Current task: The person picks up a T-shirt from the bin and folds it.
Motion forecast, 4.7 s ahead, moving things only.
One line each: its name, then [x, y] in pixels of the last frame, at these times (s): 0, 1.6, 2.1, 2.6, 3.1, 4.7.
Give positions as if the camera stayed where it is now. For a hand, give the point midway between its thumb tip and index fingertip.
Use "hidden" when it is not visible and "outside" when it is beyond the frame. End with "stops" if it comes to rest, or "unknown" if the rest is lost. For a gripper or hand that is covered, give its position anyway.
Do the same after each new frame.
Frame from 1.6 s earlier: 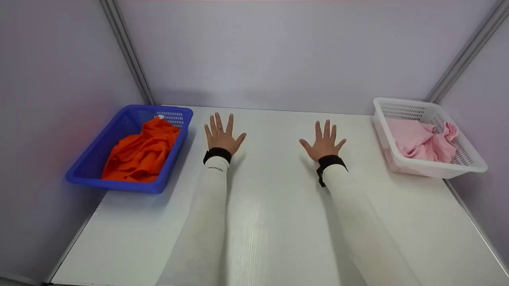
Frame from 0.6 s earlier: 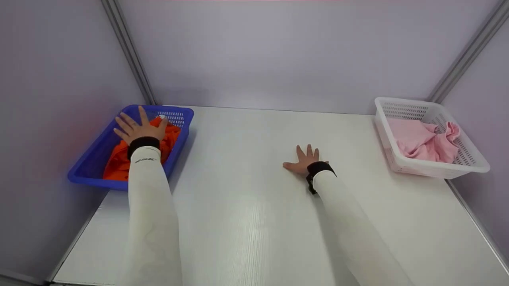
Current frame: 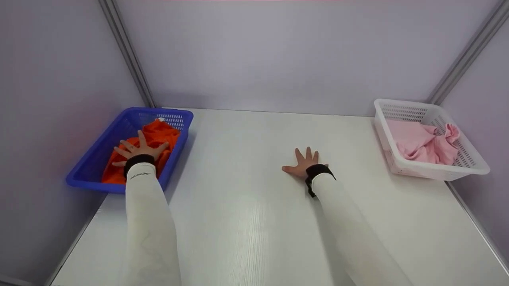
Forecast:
orange T-shirt: [144, 153] hidden [152, 119] [194, 84] [251, 121] [274, 149]
right hand: [289, 158] [289, 158] [289, 158] [289, 159] [291, 146] [305, 146]

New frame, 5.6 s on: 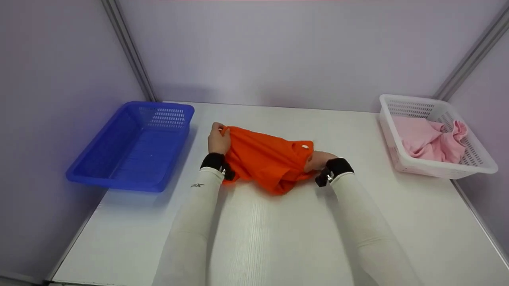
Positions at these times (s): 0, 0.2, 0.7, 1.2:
left hand: [226, 128] [245, 124] [264, 120] [269, 116]
right hand: [307, 166] [297, 142] [281, 135] unknown

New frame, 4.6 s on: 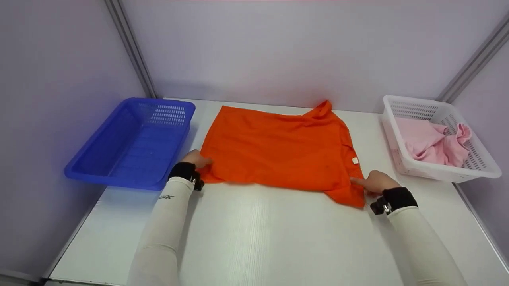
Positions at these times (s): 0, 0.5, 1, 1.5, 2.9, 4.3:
left hand: [206, 160] [207, 148] [205, 150] [204, 143] [201, 142] unknown
right hand: [357, 187] [349, 176] [354, 167] [353, 156] [336, 185] unknown

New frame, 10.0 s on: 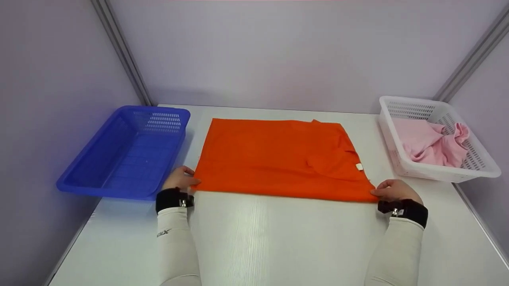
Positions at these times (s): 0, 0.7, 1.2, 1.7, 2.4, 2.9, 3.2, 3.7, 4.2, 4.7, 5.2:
orange T-shirt: [281, 160] [280, 162] [281, 161] [281, 170] [280, 176] [280, 176] [280, 177] [279, 180] [277, 181] [281, 188] [290, 172]
left hand: [196, 179] [197, 163] [208, 163] [202, 172] [240, 171] [240, 172] [241, 170] [235, 150] [229, 146] [199, 147] [201, 130]

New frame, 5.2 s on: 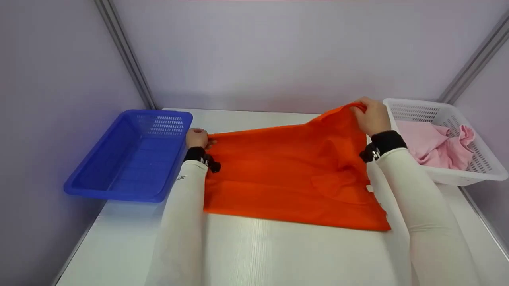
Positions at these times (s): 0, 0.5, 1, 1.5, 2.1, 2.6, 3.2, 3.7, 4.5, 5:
orange T-shirt: [289, 174] [291, 183] [289, 191] [287, 192] [287, 186] [287, 179] stops
left hand: [203, 133] [207, 140] [205, 168] [203, 177] [234, 175] [234, 171] [235, 171] [234, 171] [229, 167] [212, 168]
right hand: [350, 111] [361, 143] [352, 212] [352, 227] [336, 192] [365, 154] [362, 151] [363, 149] [344, 164] [336, 191]

